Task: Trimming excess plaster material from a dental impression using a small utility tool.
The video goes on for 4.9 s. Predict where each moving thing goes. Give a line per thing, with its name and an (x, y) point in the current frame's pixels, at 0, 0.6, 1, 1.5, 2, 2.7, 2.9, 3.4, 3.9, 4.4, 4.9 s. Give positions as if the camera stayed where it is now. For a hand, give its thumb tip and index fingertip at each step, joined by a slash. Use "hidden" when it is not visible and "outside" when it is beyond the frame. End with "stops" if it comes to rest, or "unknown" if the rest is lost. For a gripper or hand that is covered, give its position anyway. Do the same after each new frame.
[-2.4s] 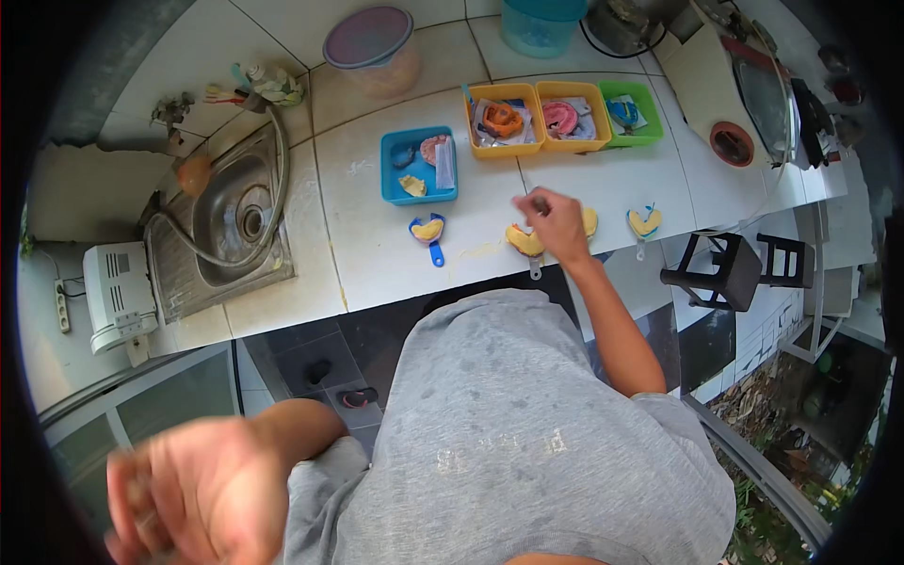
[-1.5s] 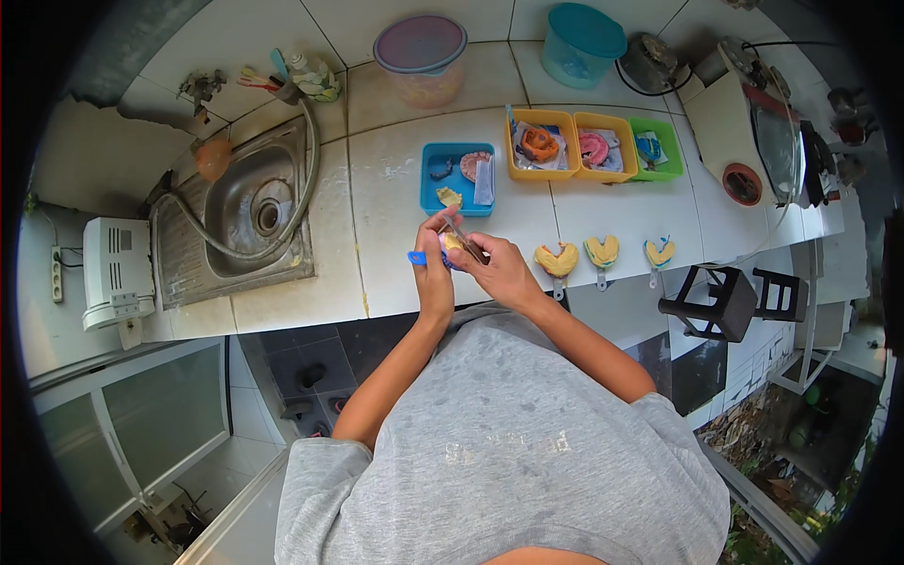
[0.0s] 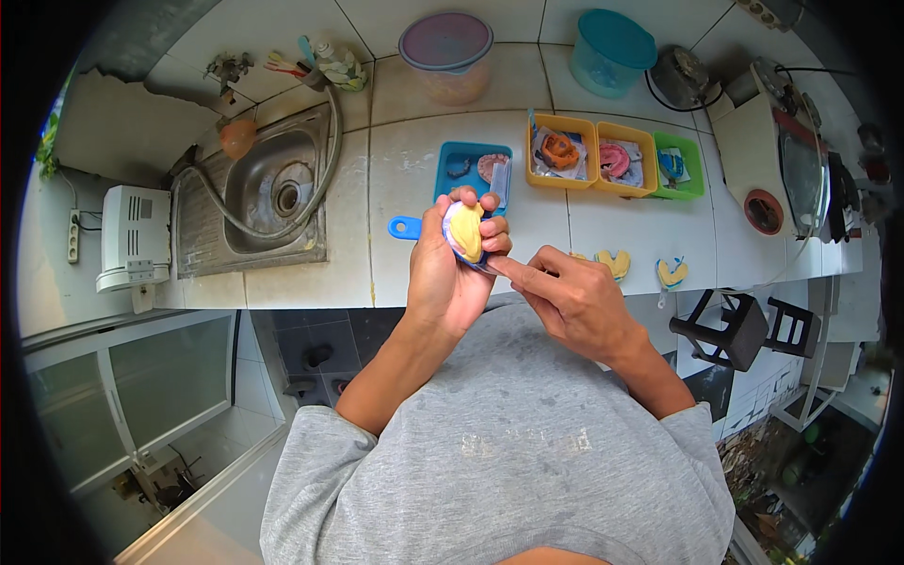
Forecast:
blue dental impression tray: (445, 233) (442, 244) (455, 243) (486, 258) (497, 271) (479, 264) (474, 269) (470, 266) (488, 242) (490, 256) (501, 263)
yellow plaster dental cast: (466, 230) (459, 229) (473, 229) (514, 246) (507, 253) (489, 245) (484, 247) (477, 246) (489, 217) (497, 229) (505, 236)
small metal knife: (506, 270) (510, 276) (531, 280) (561, 270) (553, 276) (517, 288) (511, 285) (500, 284) (570, 266) (547, 259) (541, 259)
left hand: (447, 196)/(466, 204) (439, 202)/(456, 203) (431, 206)/(465, 204) (431, 264)/(500, 185) (466, 196)/(549, 195) (453, 225)/(524, 204) (456, 232)/(522, 211) (442, 237)/(511, 218) (436, 179)/(507, 179) (455, 187)/(503, 212) (479, 201)/(508, 223)
right hand: (519, 287)/(493, 262) (514, 295)/(497, 258) (521, 297)/(509, 259) (512, 291)/(528, 235) (540, 283)/(528, 242) (525, 302)/(502, 265) (531, 305)/(502, 268) (513, 305)/(495, 262) (555, 275)/(551, 228) (559, 265)/(565, 260) (561, 256)/(551, 245)

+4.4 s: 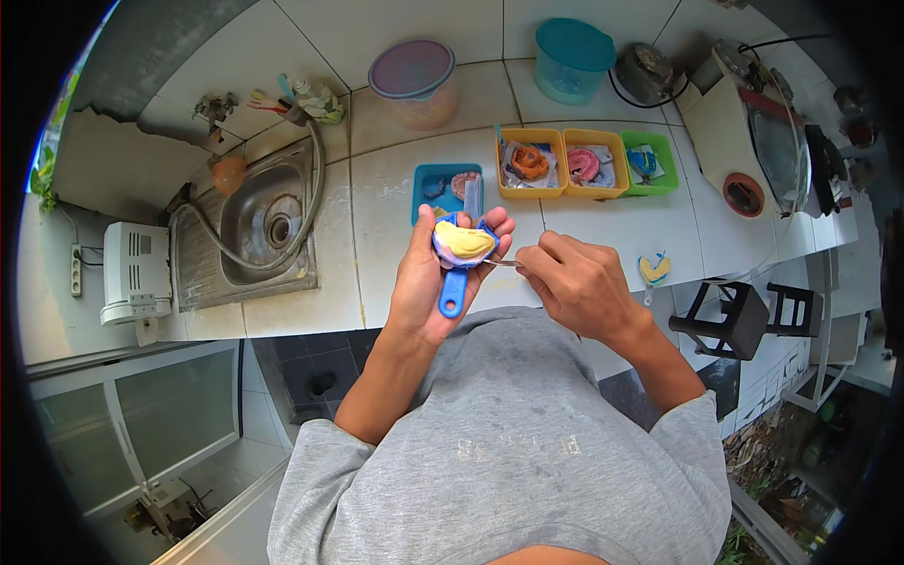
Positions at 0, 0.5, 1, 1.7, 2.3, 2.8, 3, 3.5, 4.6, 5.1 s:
blue dental impression tray: (456, 266) (470, 272) (473, 272) (439, 263) (432, 260) (435, 277) (437, 274) (456, 265) (445, 256) (437, 241)
yellow plaster dental cast: (465, 240) (475, 247) (475, 247) (447, 245) (442, 265) (437, 264) (441, 258) (465, 242) (458, 240) (451, 239)
small metal knife: (511, 263) (509, 264) (506, 267) (490, 286) (466, 289) (462, 293) (463, 293) (551, 253) (501, 292) (509, 289)
left hand: (419, 204)/(464, 223) (444, 215)/(471, 233) (446, 223)/(472, 236) (378, 237)/(457, 218) (419, 253)/(467, 254) (395, 262)/(460, 253) (391, 256)/(456, 245) (411, 202)/(481, 197) (438, 208)/(440, 178) (427, 209)/(422, 180)
right hand: (524, 268)/(528, 263) (529, 260)/(518, 250) (510, 273)/(513, 266) (500, 301)/(480, 265) (497, 310)/(457, 277) (484, 319)/(456, 275) (484, 317)/(461, 265) (510, 273)/(515, 219) (510, 310)/(482, 266) (513, 309)/(470, 272)

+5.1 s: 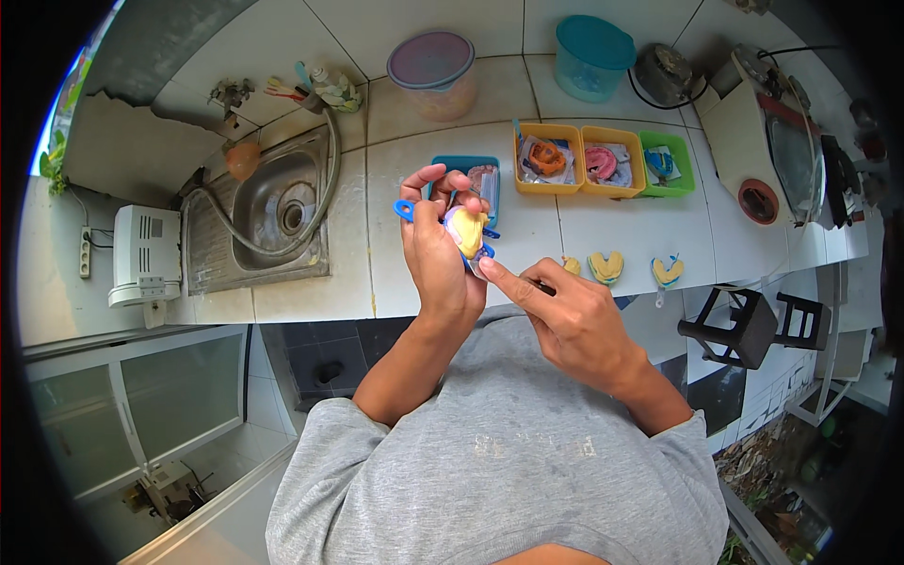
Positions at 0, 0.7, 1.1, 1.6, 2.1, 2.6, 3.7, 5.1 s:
blue dental impression tray: (452, 232) (449, 227) (450, 220) (479, 218) (476, 221) (464, 250) (471, 245) (456, 243)
yellow plaster dental cast: (466, 230) (465, 217) (467, 208) (501, 205) (501, 205) (480, 225) (480, 223) (460, 227)
small metal knife: (523, 282) (490, 276) (493, 274) (554, 253) (527, 233) (512, 247) (509, 247) (514, 272)
left hand: (443, 199)/(439, 170) (432, 192)/(421, 162) (417, 176)/(422, 152) (444, 185)/(485, 160) (447, 211)/(476, 159) (445, 173)/(476, 185) (451, 196)/(478, 191) (395, 213)/(472, 184)
right hand: (526, 303)/(484, 263) (496, 303)/(482, 255) (497, 295)/(486, 248) (565, 272)/(550, 239) (534, 243)/(542, 238) (532, 252)/(532, 246) (510, 252)/(514, 241) (506, 289)/(497, 238)

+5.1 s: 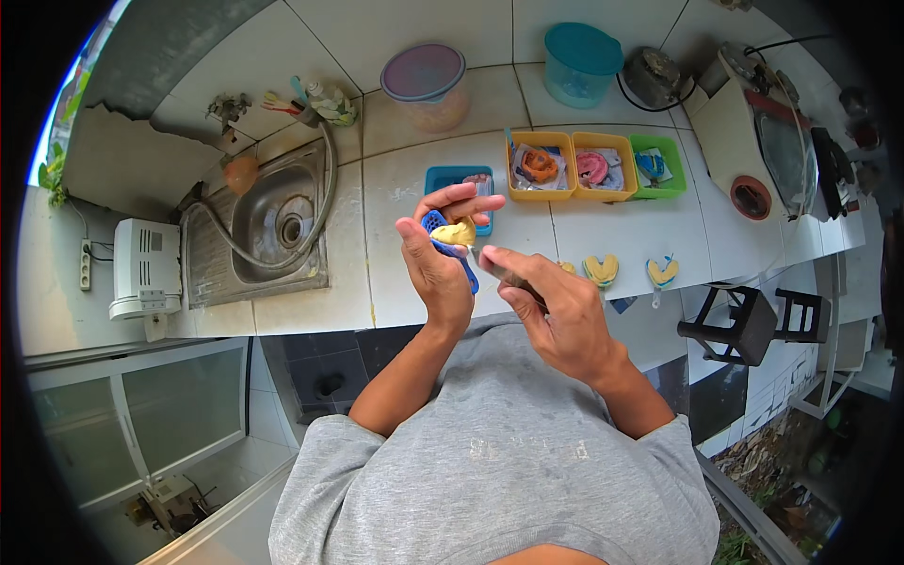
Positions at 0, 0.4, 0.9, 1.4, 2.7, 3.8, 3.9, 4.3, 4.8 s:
blue dental impression tray: (452, 249) (442, 259) (447, 243) (443, 242) (477, 259) (447, 242) (442, 238) (429, 231) (429, 237)
yellow plaster dental cast: (455, 233) (452, 247) (456, 237) (451, 232) (492, 236) (456, 231) (455, 230) (447, 230) (444, 221)
small metal knife: (508, 275) (481, 274) (474, 269) (478, 264) (540, 256) (504, 259) (491, 261) (476, 273) (485, 276)
left hand: (392, 221)/(466, 192) (400, 234)/(475, 204) (415, 224)/(477, 210) (403, 217)/(471, 201) (459, 206)/(495, 196) (425, 200)/(449, 188) (406, 199)/(434, 183) (417, 201)/(426, 177) (408, 203)/(412, 180)
right hand: (501, 292)/(491, 243) (507, 298)/(475, 260) (491, 297)/(474, 249) (501, 284)/(473, 244) (543, 270)/(544, 246) (520, 274)/(503, 234) (508, 284)/(489, 247) (492, 294)/(467, 257) (480, 292)/(469, 247)

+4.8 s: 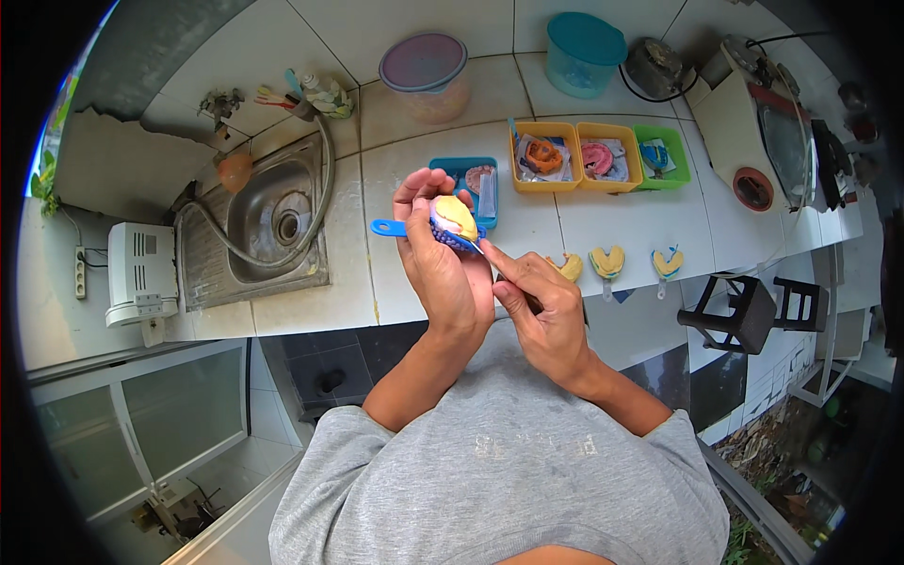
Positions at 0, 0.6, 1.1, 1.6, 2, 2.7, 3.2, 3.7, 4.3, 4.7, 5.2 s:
blue dental impression tray: (441, 233) (443, 236) (472, 229) (472, 234) (475, 244) (488, 240) (472, 238) (473, 244) (469, 236) (487, 252) (485, 264)
yellow plaster dental cast: (456, 216) (459, 219) (493, 212) (488, 216) (487, 218) (487, 213) (479, 222) (483, 238) (477, 226) (496, 224) (497, 237)
small metal knife: (500, 273) (493, 261) (535, 250) (533, 246) (528, 247) (524, 239) (515, 253) (506, 259) (502, 259) (542, 254) (539, 255)
left hand: (418, 198)/(421, 174) (424, 201)/(444, 190) (399, 203)/(486, 177) (478, 249)/(461, 174) (437, 193)/(464, 164) (450, 195)/(474, 198) (424, 204)/(486, 199) (444, 220)/(500, 229) (419, 208)/(495, 216) (464, 181)/(495, 205) (480, 203)/(496, 223)
right hand: (494, 289)/(483, 243) (502, 283)/(489, 240) (539, 266)/(527, 230) (554, 260)/(536, 231) (549, 261)/(529, 230) (532, 251)/(522, 219) (527, 271)/(518, 233) (538, 281)/(513, 249) (517, 279)/(506, 246) (560, 262)/(550, 242) (561, 264)/(539, 242)

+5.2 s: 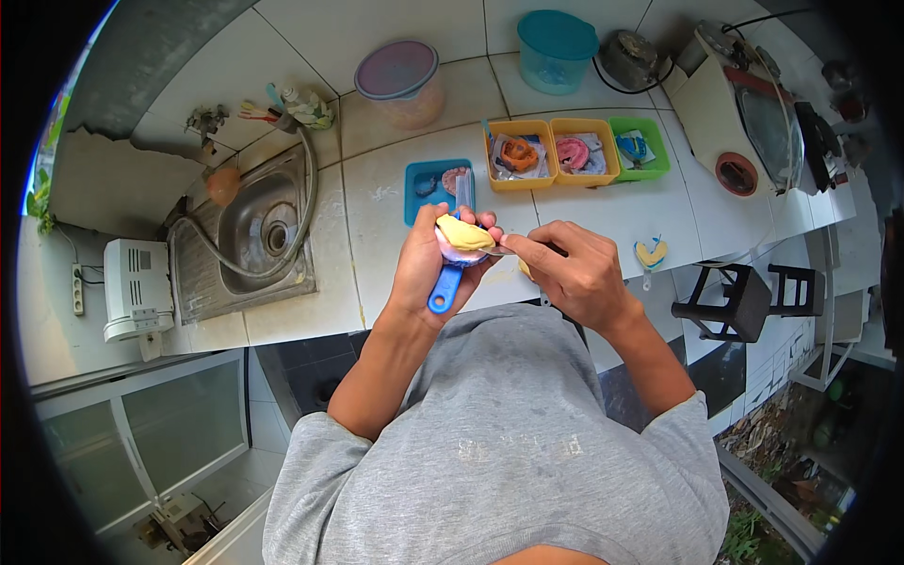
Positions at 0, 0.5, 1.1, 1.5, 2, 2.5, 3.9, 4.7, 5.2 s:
blue dental impression tray: (455, 261) (459, 258) (467, 274) (469, 277) (487, 278) (481, 266) (482, 256) (424, 224) (425, 214)
yellow plaster dental cast: (465, 234) (469, 228) (484, 250) (485, 248) (503, 244) (495, 242) (497, 228) (529, 221) (533, 223)
small metal knife: (507, 250) (504, 250) (532, 264) (529, 267) (565, 264) (549, 257) (525, 243) (571, 238) (572, 242)
left hand: (447, 202)/(462, 220) (446, 202)/(465, 214) (476, 211)/(483, 234) (476, 215)/(482, 233) (479, 204)/(505, 223) (449, 197)/(509, 198) (470, 192)/(522, 202) (403, 178)/(453, 185) (401, 188)/(423, 188)
right hand: (532, 257)/(505, 236) (518, 262)/(508, 236) (556, 261)/(538, 255) (543, 267)/(529, 249) (564, 264)/(554, 245) (498, 290)/(501, 220) (508, 253)/(503, 221) (539, 225)/(522, 218) (547, 230)/(527, 222)

